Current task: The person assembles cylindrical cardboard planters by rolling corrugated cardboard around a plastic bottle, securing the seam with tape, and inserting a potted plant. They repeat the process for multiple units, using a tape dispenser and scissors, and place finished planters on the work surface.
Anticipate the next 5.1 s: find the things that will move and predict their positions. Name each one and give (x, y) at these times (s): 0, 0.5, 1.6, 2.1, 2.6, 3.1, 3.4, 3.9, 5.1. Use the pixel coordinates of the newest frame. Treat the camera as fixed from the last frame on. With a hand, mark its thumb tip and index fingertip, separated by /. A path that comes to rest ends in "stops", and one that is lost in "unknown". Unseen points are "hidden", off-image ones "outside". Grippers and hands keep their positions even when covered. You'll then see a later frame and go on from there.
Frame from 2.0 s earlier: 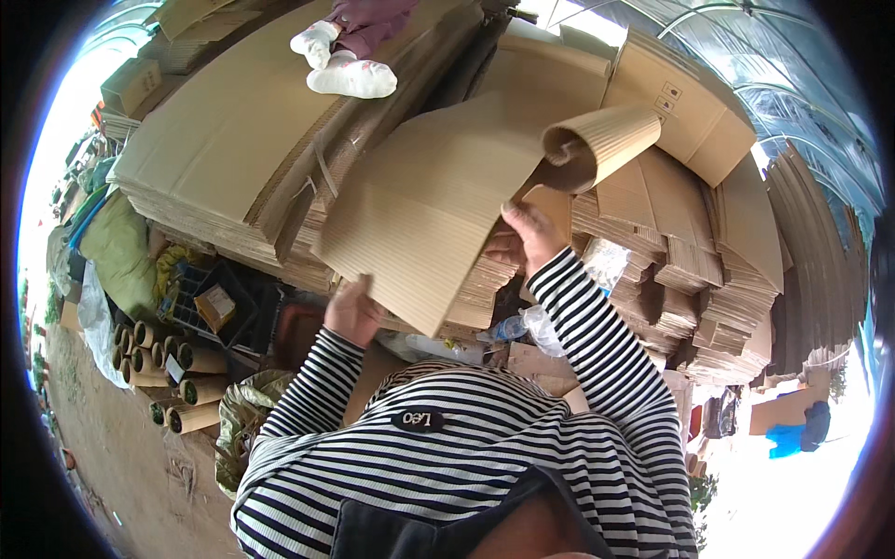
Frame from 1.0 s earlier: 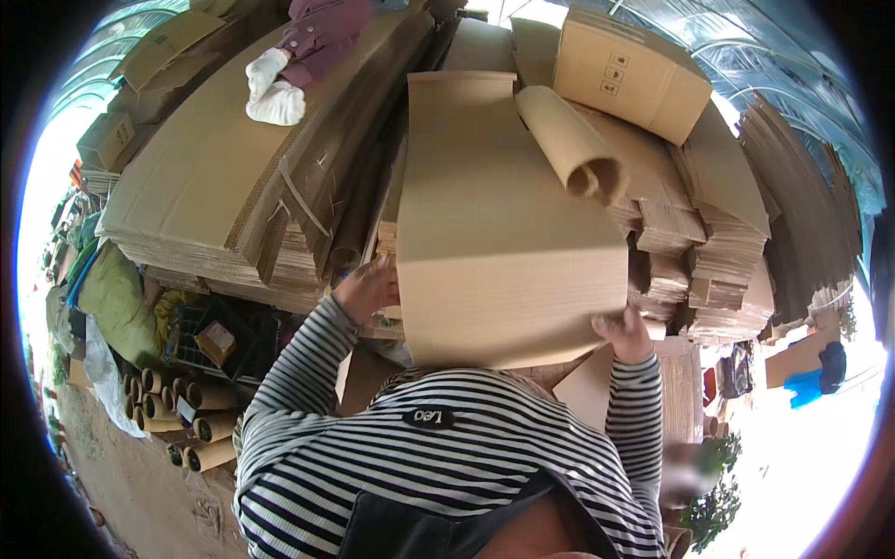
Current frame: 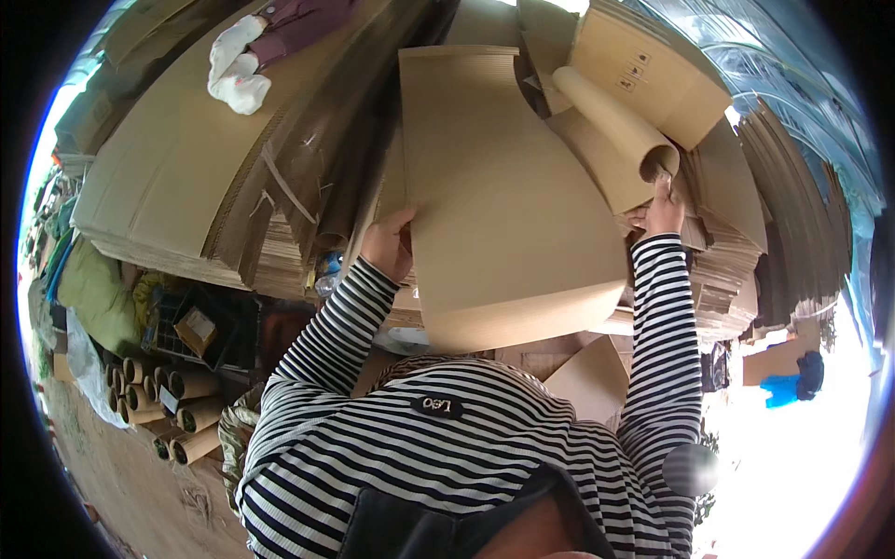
long corrugated cardboard strip: (496, 210) (496, 201) (591, 332) (579, 333) (567, 356) (537, 341) (547, 340) (605, 334) (779, 470)
curled roll of cardboard: (618, 126) (616, 155) (529, 90) (504, 105) stops
left hand: (409, 206)/(430, 205) (388, 209)/(406, 211) (389, 119)/(394, 130) (455, 155)/(441, 149) (431, 202)/(433, 181) (469, 270)/(478, 250) (524, 346)/(524, 296) (549, 379)/(563, 334) (731, 426)/(730, 424)
right hand: (661, 172)/(644, 186) (587, 250)/(592, 241) (702, 438)/(700, 428) (659, 484)/(655, 472) (629, 473)/(624, 451) (601, 427)/(590, 422) (585, 412)/(594, 420) (607, 383)/(612, 374) unknown

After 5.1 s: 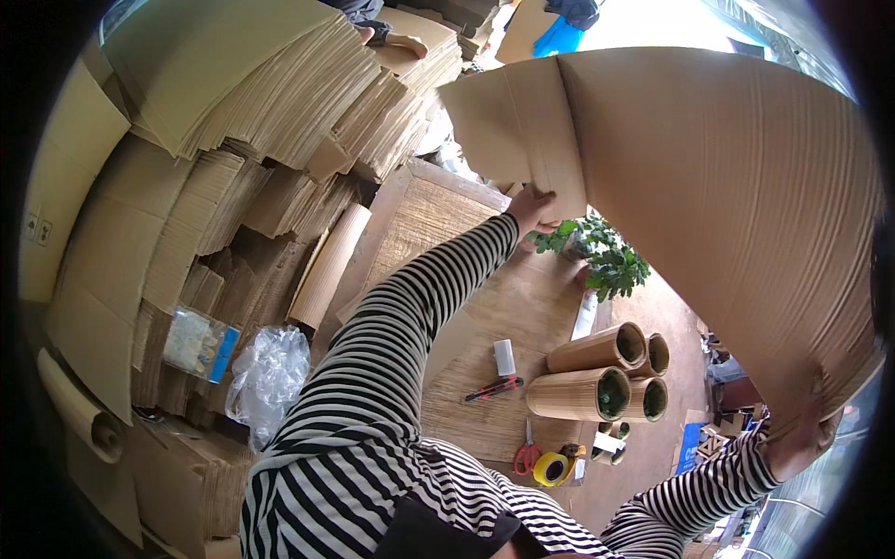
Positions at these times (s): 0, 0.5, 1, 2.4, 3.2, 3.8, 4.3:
long corrugated cardboard strip: (685, 175) (686, 183) (502, 233) (431, 293) (422, 299) (420, 309) (420, 309)
short square corrugated cardboard sheet: (447, 344) (447, 344) (419, 326) (286, 373) (411, 400) (392, 382) (394, 376)
left hand: (559, 195)/(556, 184) (525, 149)/(523, 149) (390, 273)/(388, 270) (204, 313)/(198, 304) (339, 375)/(337, 366) (346, 425)/(331, 410) (364, 441)/(361, 420)
right hand: (822, 386)/(830, 373) (822, 408)/(840, 401) (531, 316)/(533, 293) (452, 416)/(445, 410) (436, 471)/(432, 459) (445, 413)/(459, 407) (439, 415)/(443, 417)

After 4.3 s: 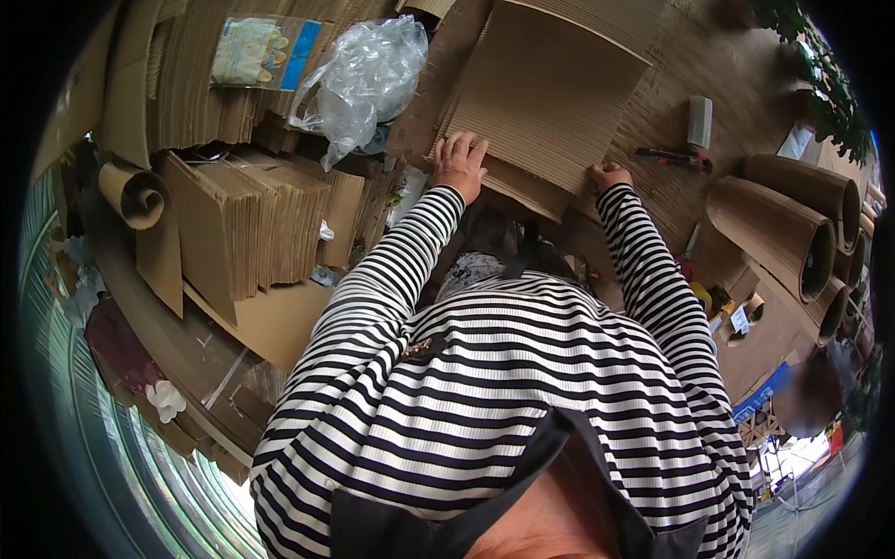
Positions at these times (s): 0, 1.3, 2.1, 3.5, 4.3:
short square corrugated cardboard sheet: (543, 101) (537, 107) (539, 117) (544, 131) (544, 131)
left hand: (482, 171)/(484, 141) (480, 179)/(491, 163) (489, 181)/(505, 163) (578, 113)/(591, 60) (561, 50)/(572, 46)
right hand: (589, 166)/(593, 171) (575, 183)/(587, 178) (552, 214)/(553, 204) (544, 223)/(544, 211) (541, 227)/(543, 211)

